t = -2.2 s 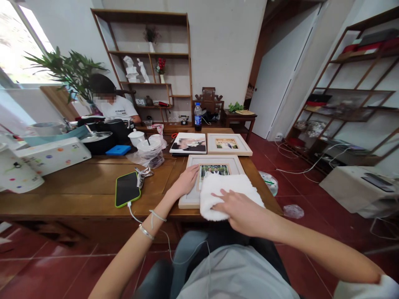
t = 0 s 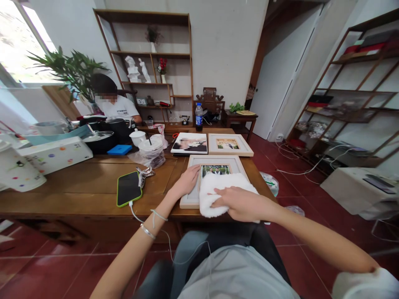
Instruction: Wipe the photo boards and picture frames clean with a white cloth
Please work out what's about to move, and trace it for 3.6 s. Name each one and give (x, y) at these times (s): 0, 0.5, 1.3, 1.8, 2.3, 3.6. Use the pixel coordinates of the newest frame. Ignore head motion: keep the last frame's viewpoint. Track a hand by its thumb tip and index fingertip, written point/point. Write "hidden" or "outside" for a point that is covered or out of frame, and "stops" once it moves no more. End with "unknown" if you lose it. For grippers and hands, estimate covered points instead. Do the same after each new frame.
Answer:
white cloth: (227, 194) (225, 172) (259, 185) (221, 177) (210, 157) (236, 160)
right hand: (230, 206)/(210, 209) (223, 186)/(207, 182) (262, 198)/(243, 197) (225, 177)/(210, 175) (210, 164)/(200, 166) (240, 166)/(226, 165)

